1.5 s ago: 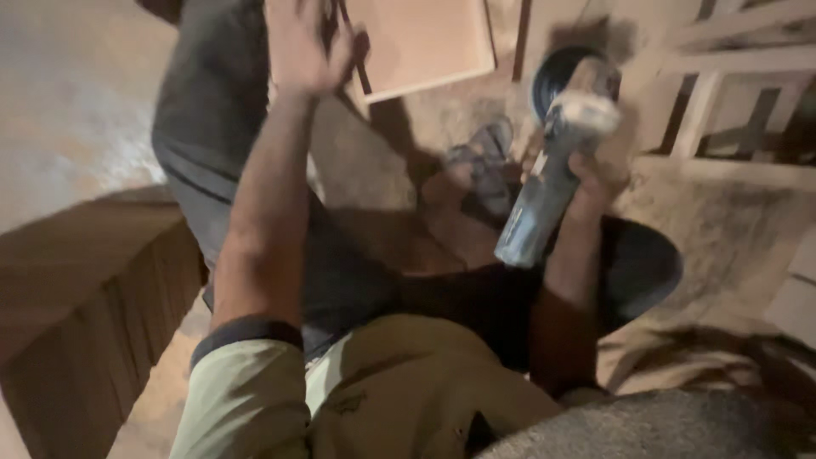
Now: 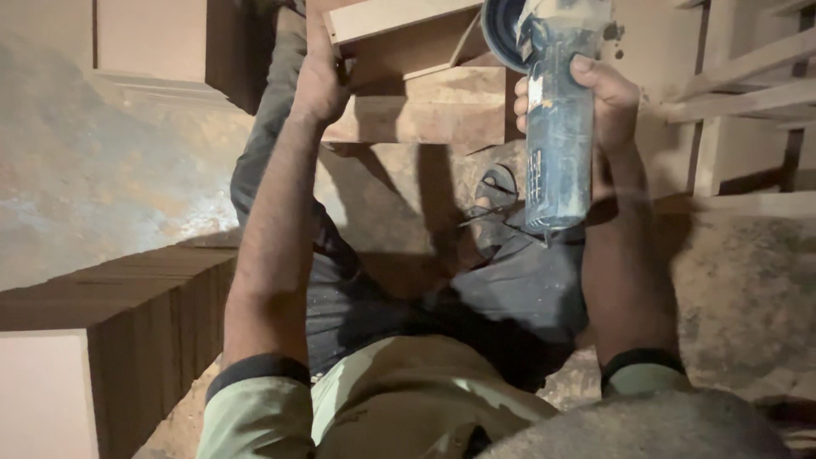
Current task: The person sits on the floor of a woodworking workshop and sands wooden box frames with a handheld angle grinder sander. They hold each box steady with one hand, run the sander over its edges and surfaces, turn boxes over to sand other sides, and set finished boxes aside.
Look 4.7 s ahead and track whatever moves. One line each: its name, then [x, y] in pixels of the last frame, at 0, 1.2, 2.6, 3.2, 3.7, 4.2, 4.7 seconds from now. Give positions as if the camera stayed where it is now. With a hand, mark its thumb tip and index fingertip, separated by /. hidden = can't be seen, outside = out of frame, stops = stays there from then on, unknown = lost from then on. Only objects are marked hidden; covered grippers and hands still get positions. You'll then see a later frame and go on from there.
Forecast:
blue angle grinder sander: [558, 96] [483, 68] [557, 52] [576, 90] [509, 97] [442, 88] [419, 95]
shallow square wooden box frame: [408, 38] [395, 29] [429, 19] [411, 78] [413, 92] [397, 97] [395, 107]
left hand: [358, 58]/[319, 0] [367, 50]/[346, 15] [368, 50]/[355, 24] [370, 71]/[352, 52] [368, 102]/[352, 71] [371, 100]/[353, 70] [373, 101]/[357, 84]
right hand: [580, 61]/[531, 65] [498, 45]/[460, 48] [577, 7]/[534, 20] [602, 70]/[557, 64] [532, 67]/[508, 66] [448, 65]/[429, 63] [420, 66]/[404, 65]

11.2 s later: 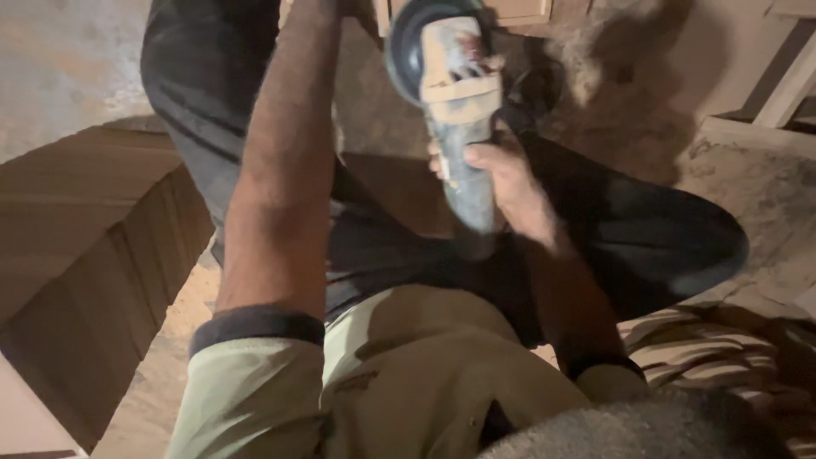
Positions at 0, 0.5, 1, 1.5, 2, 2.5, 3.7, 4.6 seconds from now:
blue angle grinder sander: [459, 125] [516, 127] [630, 135] outside outside [741, 66] [746, 75] [590, 54]
right hand: [470, 153]/[444, 123] [525, 147]/[492, 127] [661, 144]/[639, 103] outside outside outside outside [614, 12]/outside

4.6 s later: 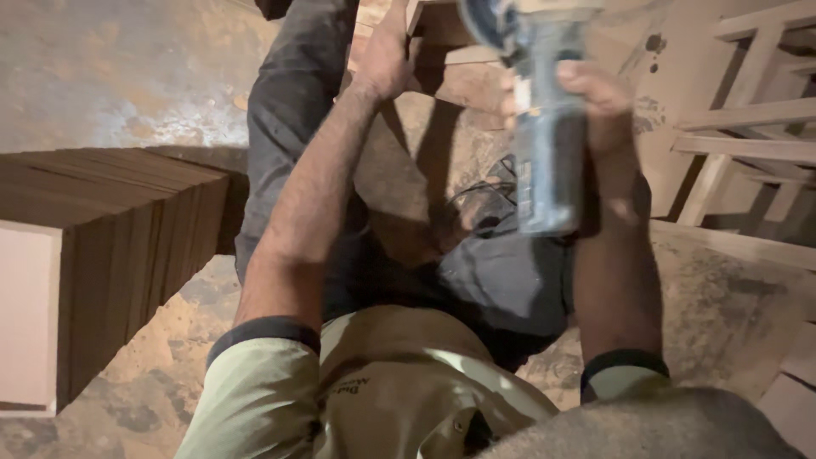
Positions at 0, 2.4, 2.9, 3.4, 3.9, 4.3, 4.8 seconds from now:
blue angle grinder sander: [548, 102] hidden [498, 15] outside [541, 6] [586, 21] [598, 27]
shallow square wooden box frame: [444, 28] [2, 284] outside outside outside stops
left hand: [419, 39]/outside outside/[16, 352] [318, 163]/[322, 135] [446, 141]/[438, 104] [473, 118]/[470, 85] outside outside

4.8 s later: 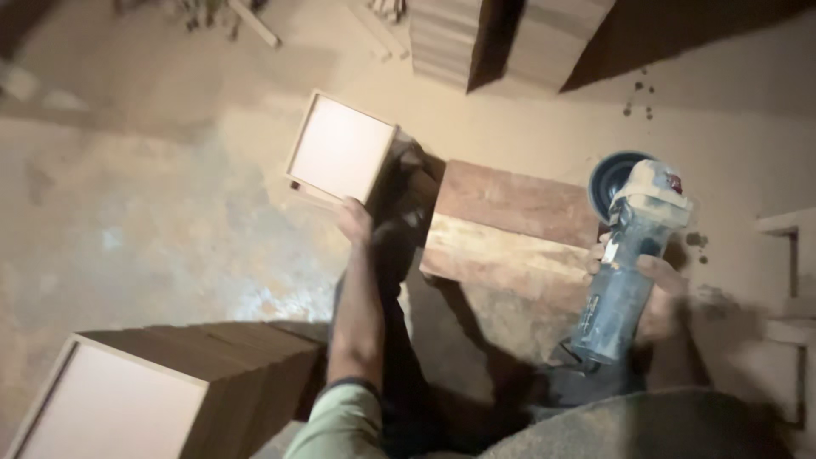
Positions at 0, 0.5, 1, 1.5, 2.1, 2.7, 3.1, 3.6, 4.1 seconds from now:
blue angle grinder sander: [630, 255] [655, 279] [650, 315] [609, 274] [575, 255] [521, 253] [544, 257] [584, 258] [610, 264]
shallow square wooden box frame: [340, 149] [485, 228] [525, 247] [516, 242] [507, 237] [491, 240] [501, 240] [514, 238] [521, 241]
left hand: [348, 185]/[348, 195] [472, 267]/[470, 278] [475, 249]/[465, 249] [483, 252]/[477, 231] stops
right hand: [640, 267]/[608, 239] [666, 298]/[629, 267] [658, 342]/[626, 307] [626, 265]/[601, 254] [587, 248]/[564, 239] [521, 239]/[507, 237] [545, 242]/[531, 238] [594, 248]/[571, 245] [625, 248]/[600, 239]

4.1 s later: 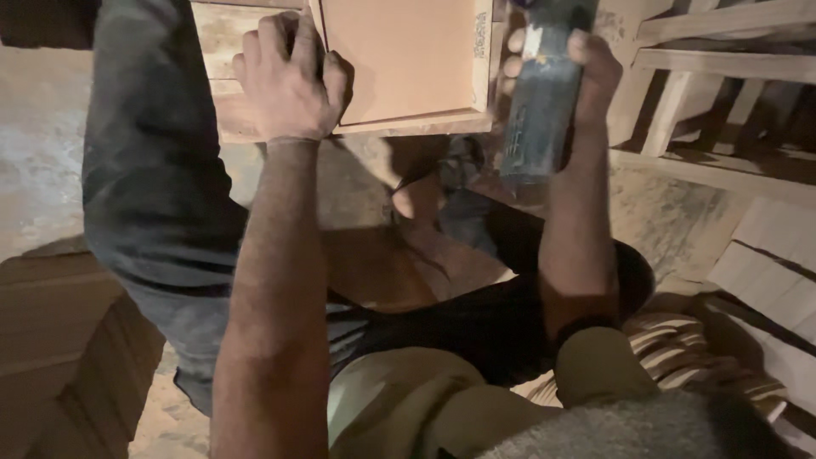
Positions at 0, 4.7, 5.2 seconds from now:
blue angle grinder sander: [546, 70] [415, 237] [465, 223]
right hand: [575, 40]/[532, 16] [435, 276]/[405, 238] [477, 259]/[445, 223]

